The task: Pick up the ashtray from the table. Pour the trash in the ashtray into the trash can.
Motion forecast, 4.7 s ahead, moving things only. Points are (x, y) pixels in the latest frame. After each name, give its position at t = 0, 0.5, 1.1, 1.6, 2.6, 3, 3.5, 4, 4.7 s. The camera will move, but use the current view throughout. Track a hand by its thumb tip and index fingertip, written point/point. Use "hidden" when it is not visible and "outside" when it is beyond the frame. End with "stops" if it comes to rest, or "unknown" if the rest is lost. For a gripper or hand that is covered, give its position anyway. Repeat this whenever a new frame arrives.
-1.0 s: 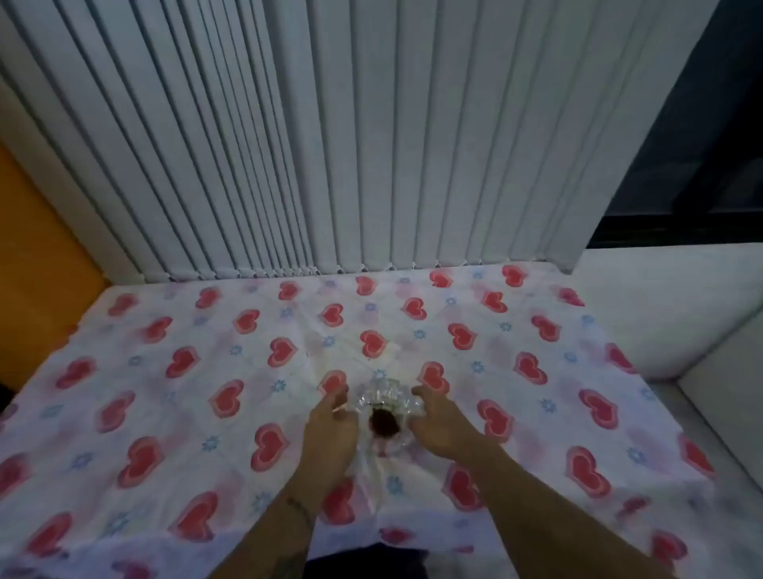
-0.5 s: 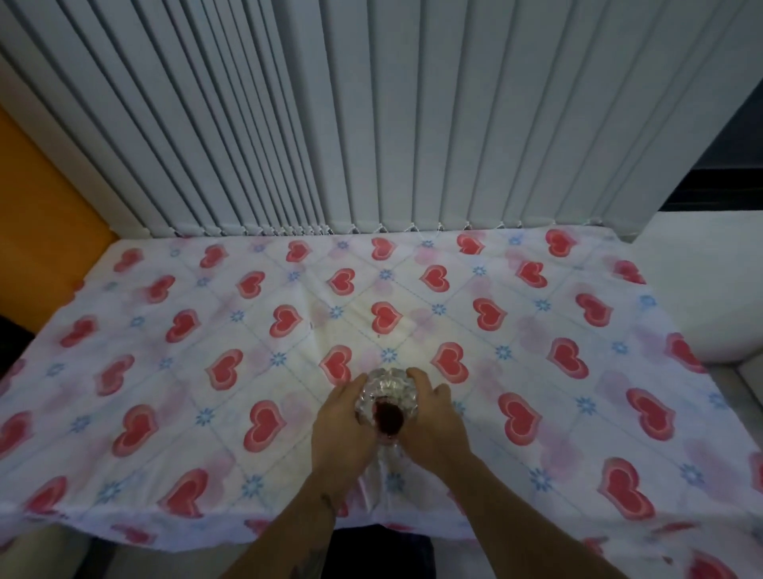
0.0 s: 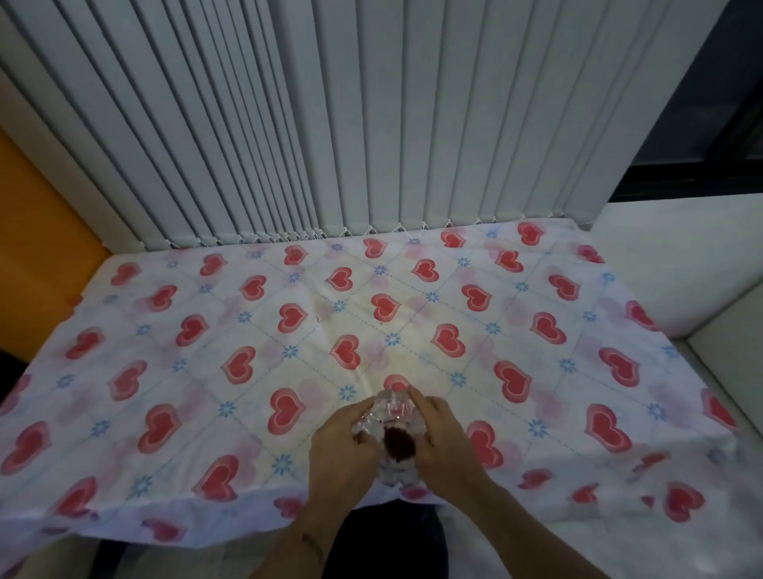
clear glass ashtray: (392, 435) outside outside outside (374, 546) (361, 551) (365, 556) (371, 554) (369, 568)
left hand: (364, 431)/(373, 403) outside/(298, 546) outside (349, 571)/(355, 542) (325, 572)/(326, 534) (328, 575)/(325, 532) (353, 553)/(365, 541) (346, 557)/(360, 534) (353, 566)/(359, 538)
right hand: (413, 422)/(404, 388) outside/(358, 541) outside outside/(372, 566) (384, 567)/(384, 538) (377, 569)/(371, 542) (377, 568)/(369, 544) (385, 576)/(373, 544) outside/(380, 541)

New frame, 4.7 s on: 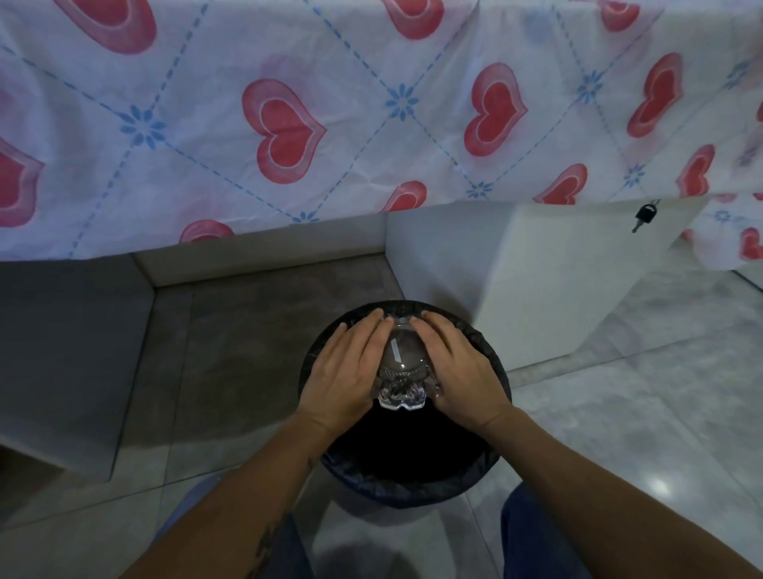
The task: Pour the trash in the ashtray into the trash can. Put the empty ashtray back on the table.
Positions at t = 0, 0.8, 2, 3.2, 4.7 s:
clear glass ashtray: (403, 363) (416, 390) (426, 335) (454, 268) outside
left hand: (378, 367)/(383, 321) (393, 379)/(398, 356) (387, 284)/(400, 279) (390, 276)/(428, 231) outside
right hand: (418, 372)/(416, 320) (439, 380)/(428, 359) (418, 310)/(459, 301) (464, 277)/(477, 243) outside

